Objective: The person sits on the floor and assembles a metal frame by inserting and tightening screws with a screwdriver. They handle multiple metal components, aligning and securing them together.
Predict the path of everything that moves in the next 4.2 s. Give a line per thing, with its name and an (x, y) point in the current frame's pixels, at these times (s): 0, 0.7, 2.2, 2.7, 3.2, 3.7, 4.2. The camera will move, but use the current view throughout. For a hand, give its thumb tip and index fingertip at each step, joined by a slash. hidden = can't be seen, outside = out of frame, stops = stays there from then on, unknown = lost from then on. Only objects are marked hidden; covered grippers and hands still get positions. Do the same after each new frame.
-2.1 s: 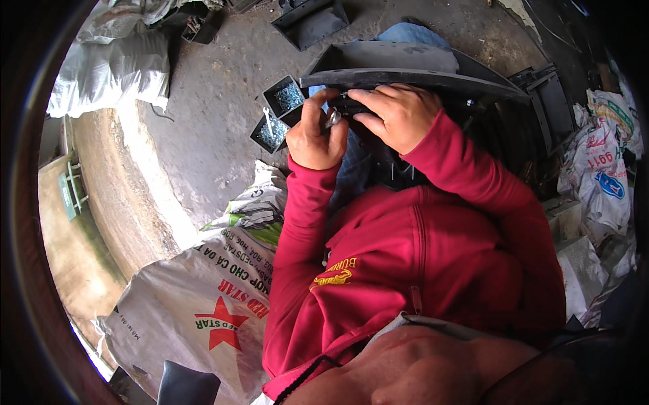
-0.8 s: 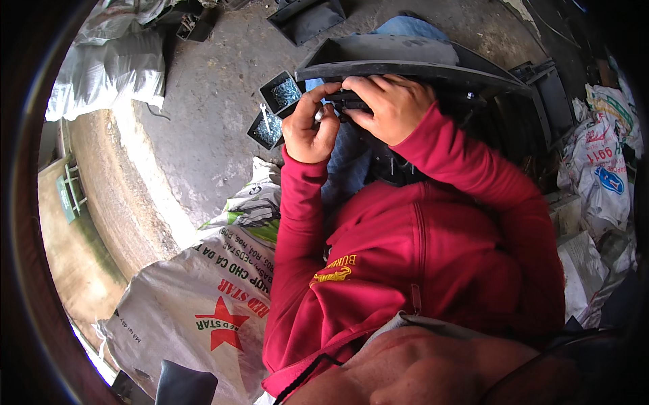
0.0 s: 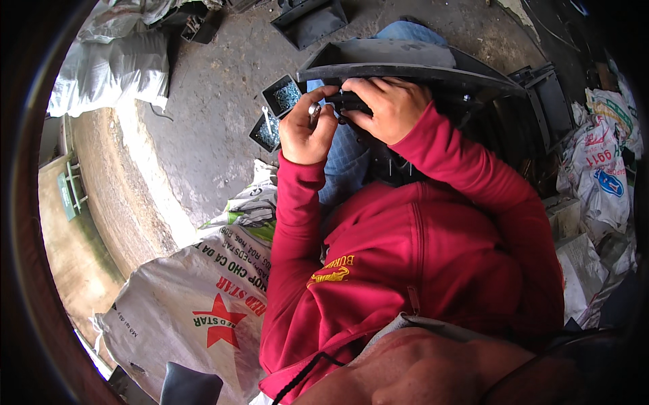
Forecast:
silver combination wrench: (312, 115) (315, 119) (327, 112) (294, 109) (340, 134) (349, 120) (311, 130)
left hand: (326, 108)/(331, 92) (330, 110)/(335, 94) (333, 106)/(329, 88) (304, 107)/(318, 105) (339, 153)/(335, 143) (343, 145)/(340, 138) (321, 137)/(322, 122)
right hand: (350, 111)/(349, 87) (351, 112)/(350, 88) (350, 108)/(344, 85) (360, 106)/(348, 84) stops

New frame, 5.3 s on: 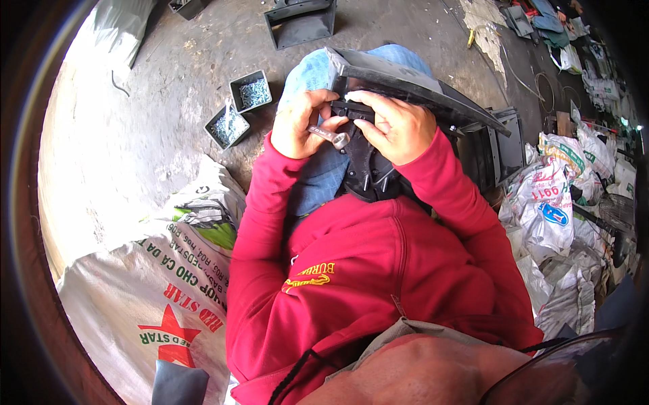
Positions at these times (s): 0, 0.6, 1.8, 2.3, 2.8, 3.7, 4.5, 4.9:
silver combination wrench: (322, 134) (324, 141) (296, 125) (263, 136) (243, 131) (305, 134) (250, 112) (249, 135)
dark grey metal frame with black bracket: (408, 92) (408, 95) (404, 101) (400, 104) stops
left hand: (342, 122)/(333, 96) (340, 123)/(330, 97) (325, 123)/(317, 99) (286, 118)/(282, 102) (277, 103)/(292, 86) (312, 117)/(327, 99) (279, 105)/(292, 94) (276, 126)/(276, 128)
right hand: (358, 122)/(354, 92) (352, 124)/(349, 98) (343, 122)/(358, 105) (337, 125)/(348, 108) (331, 120)/(344, 105) (337, 122)/(351, 109) (336, 122)/(349, 104) (337, 123)/(353, 108)

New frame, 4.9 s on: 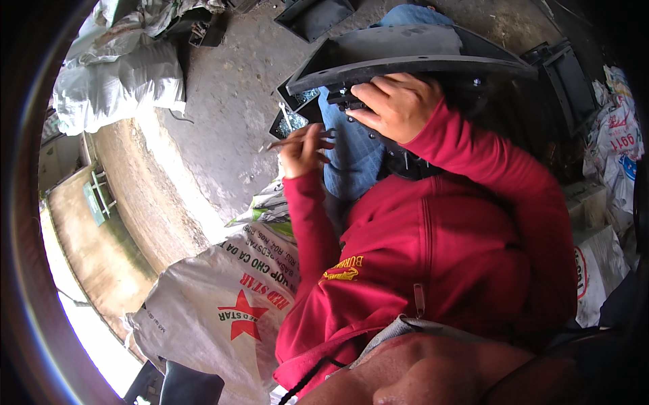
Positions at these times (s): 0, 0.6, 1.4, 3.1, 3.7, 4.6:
silver combination wrench: (289, 141) (292, 130) (297, 135) (274, 126) (286, 117) (323, 133)
left hand: (310, 126)/(314, 126) (322, 99)/(322, 98) (320, 102)/(322, 102) (283, 108)/(298, 103) (286, 104)/(306, 98) (333, 99)/(328, 98)

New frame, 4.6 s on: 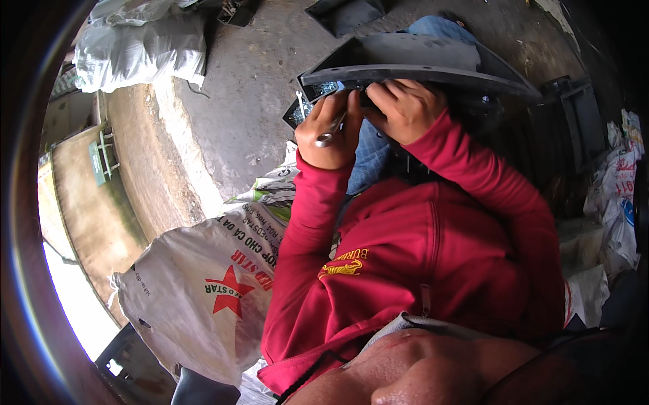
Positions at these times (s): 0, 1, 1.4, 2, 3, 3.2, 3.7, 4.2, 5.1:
silver combination wrench: (335, 126) (303, 113) (301, 103) (419, 159) (410, 92) (412, 93) (396, 118) (400, 125) (396, 125)
left hand: (349, 95)/(345, 93) (316, 94)/(332, 93) (292, 94)/(313, 91) (415, 158)/(432, 136) (400, 93)/(399, 71) (400, 95)/(401, 74) (389, 111)/(409, 86) (401, 109)/(406, 80) (400, 118)/(403, 87)
right hand: (366, 103)/(377, 97) (365, 135)/(380, 125) (346, 298)/(364, 286) (449, 101)/(405, 115) (424, 110)/(427, 91) (421, 109)/(425, 92) (421, 110)/(426, 88) stops

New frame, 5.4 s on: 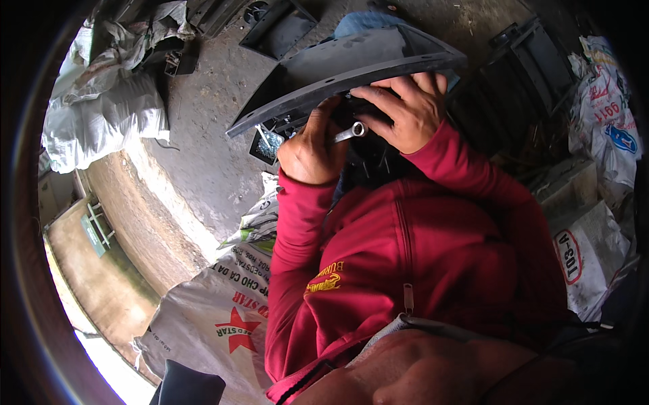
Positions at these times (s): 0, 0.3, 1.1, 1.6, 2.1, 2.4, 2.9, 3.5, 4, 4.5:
silver combination wrench: (343, 136) (345, 136) (334, 125) (268, 172) (296, 156) (350, 150) (279, 145) (353, 130) (342, 142) (299, 150)
left hand: (338, 129)/(334, 95) (338, 124)/(335, 95) (322, 129)/(328, 103) (276, 149)/(280, 137) (319, 127)/(319, 117) (354, 123)/(354, 105) (298, 121)/(310, 108) (351, 105)/(349, 95) (349, 113)/(347, 99) (323, 119)/(323, 107)
right hand: (363, 115)/(355, 91) (365, 115)/(355, 91) (366, 112)/(357, 89) (364, 114)/(352, 94) (370, 114)/(367, 89) (364, 115)/(364, 92) (359, 117)/(362, 96) stops

